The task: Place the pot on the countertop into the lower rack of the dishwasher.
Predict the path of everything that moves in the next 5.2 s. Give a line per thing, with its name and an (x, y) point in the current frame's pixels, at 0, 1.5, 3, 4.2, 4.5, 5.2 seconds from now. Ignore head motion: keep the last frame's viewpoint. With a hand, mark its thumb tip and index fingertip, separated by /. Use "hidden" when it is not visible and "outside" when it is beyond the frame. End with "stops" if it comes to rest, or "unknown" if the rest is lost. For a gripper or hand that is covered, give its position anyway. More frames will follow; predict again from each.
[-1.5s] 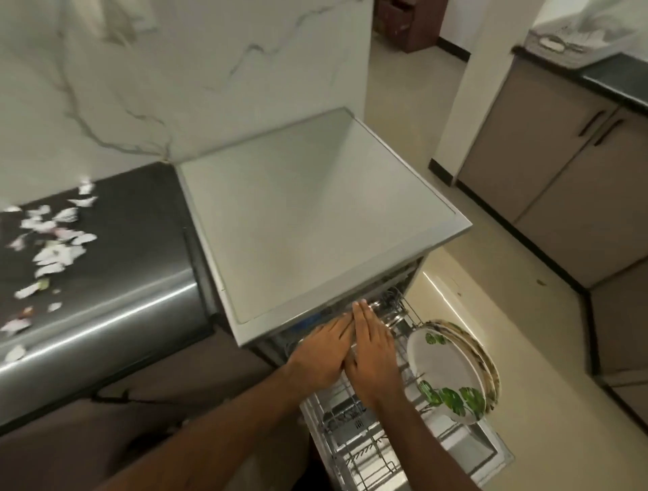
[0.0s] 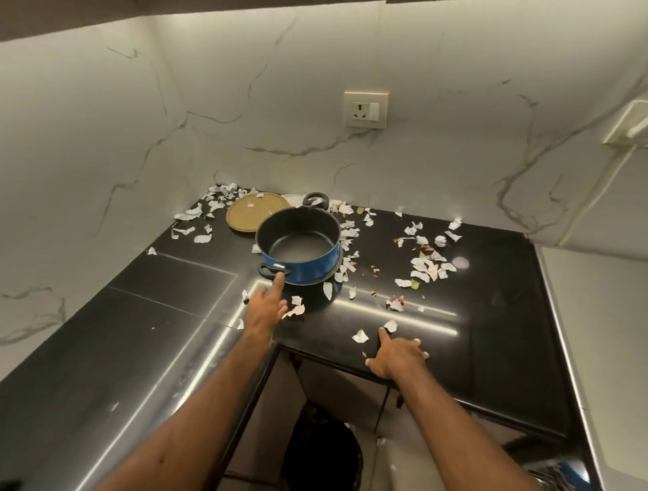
blue pot with black handles: (299, 245) (360, 267) (398, 294) outside outside outside
left hand: (282, 275)/(281, 289) (303, 279)/(310, 298) (330, 285)/(342, 291) outside outside outside
right hand: (367, 361)/(384, 328) (418, 232)/(413, 216) (475, 271)/(444, 274) outside outside outside

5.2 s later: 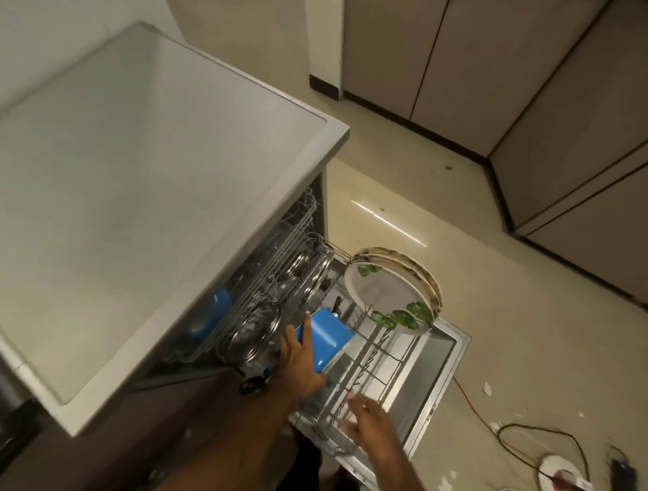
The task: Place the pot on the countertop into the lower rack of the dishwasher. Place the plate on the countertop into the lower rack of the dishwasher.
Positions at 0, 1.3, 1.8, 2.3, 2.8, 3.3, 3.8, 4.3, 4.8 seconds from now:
blue pot with black handles: (317, 340) (334, 329) (344, 325) stops
left hand: (327, 375)/(305, 312) (325, 350)/(318, 299) (338, 380)/(329, 318) (219, 456)/(155, 388) outside outside outside outside outside
right hand: (347, 398)/(345, 400) (355, 354)/(360, 355) (345, 367)/(364, 343) (192, 438)/(222, 362) outside outside outside outside outside

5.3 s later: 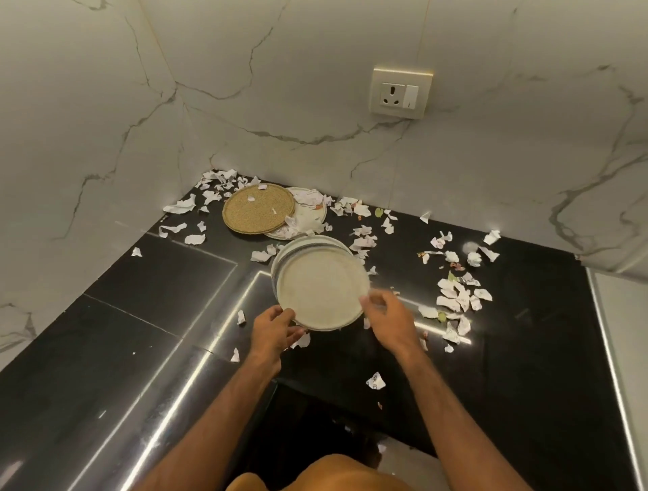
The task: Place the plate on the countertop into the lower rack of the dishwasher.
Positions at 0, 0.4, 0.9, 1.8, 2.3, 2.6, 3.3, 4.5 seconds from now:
beige plate: (322, 288) (360, 338) outside outside outside outside outside outside
left hand: (291, 316)/(294, 313) (313, 358)/(315, 351) outside outside outside outside outside outside
right hand: (366, 296)/(371, 292) (409, 361)/(409, 349) outside outside outside outside outside outside

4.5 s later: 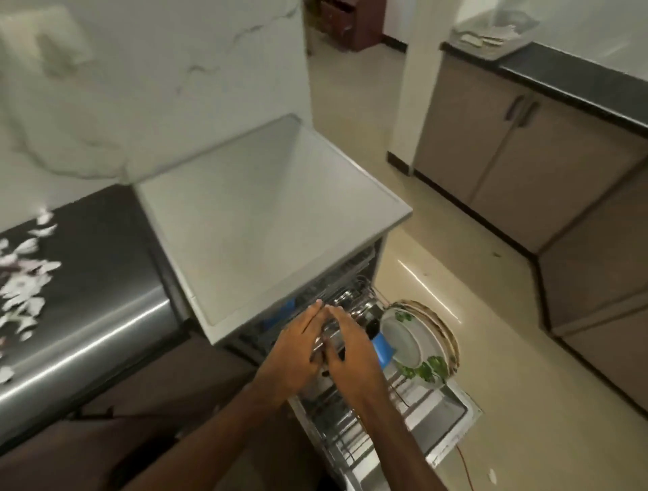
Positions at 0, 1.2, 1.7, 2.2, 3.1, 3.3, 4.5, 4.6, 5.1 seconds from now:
gray speckled plate: outside outside outside outside outside outside (322, 451) (354, 452) (397, 386)
left hand: (323, 342)/(326, 304) outside outside outside outside outside (329, 457)/(340, 435) (349, 460)/(365, 441) (379, 425)/(395, 411)
right hand: (323, 338)/(330, 305) outside outside outside outside outside (341, 425)/(339, 427) (364, 428)/(362, 434) (405, 400)/(403, 390)

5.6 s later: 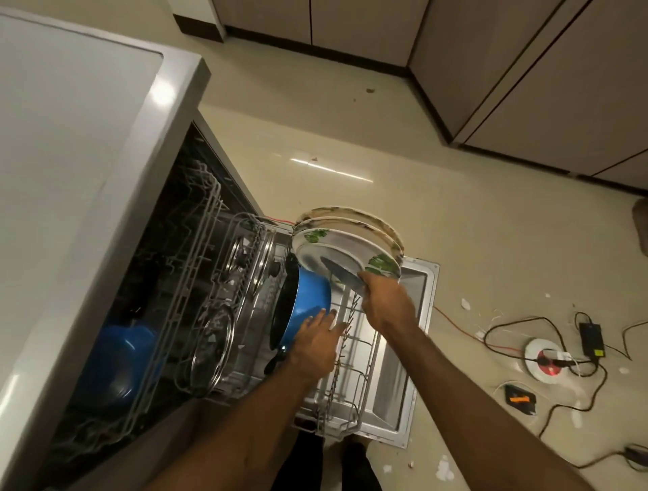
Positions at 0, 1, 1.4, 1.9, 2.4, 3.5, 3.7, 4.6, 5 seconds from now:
blue pot with black handles: (302, 306) (282, 302) (280, 303) (276, 301) (277, 296) stops
left hand: (332, 348)/(344, 319) (295, 341)/(293, 311) (298, 345)/(299, 310) (321, 346)/(315, 296) (318, 487)/(280, 405) unknown
right hand: (371, 290)/(360, 273) (354, 274)/(344, 266) (356, 289)/(351, 259) (355, 317)/(356, 276) (325, 468)/(328, 375) unknown

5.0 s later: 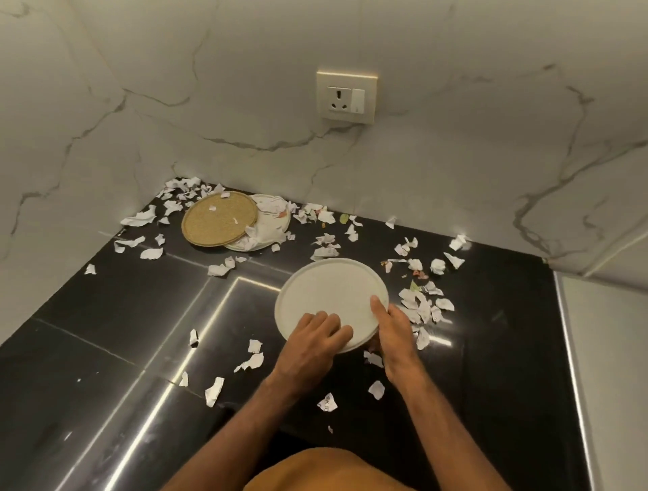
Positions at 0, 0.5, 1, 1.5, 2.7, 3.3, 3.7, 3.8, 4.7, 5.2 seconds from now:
white plate: (331, 302) (361, 339) outside outside outside outside outside outside outside outside
left hand: (337, 345)/(344, 336) (319, 328)/(312, 308) (349, 455)/(361, 443) outside outside outside outside outside outside outside
right hand: (378, 294)/(366, 298) (414, 354)/(410, 343) outside outside outside outside outside outside outside outside

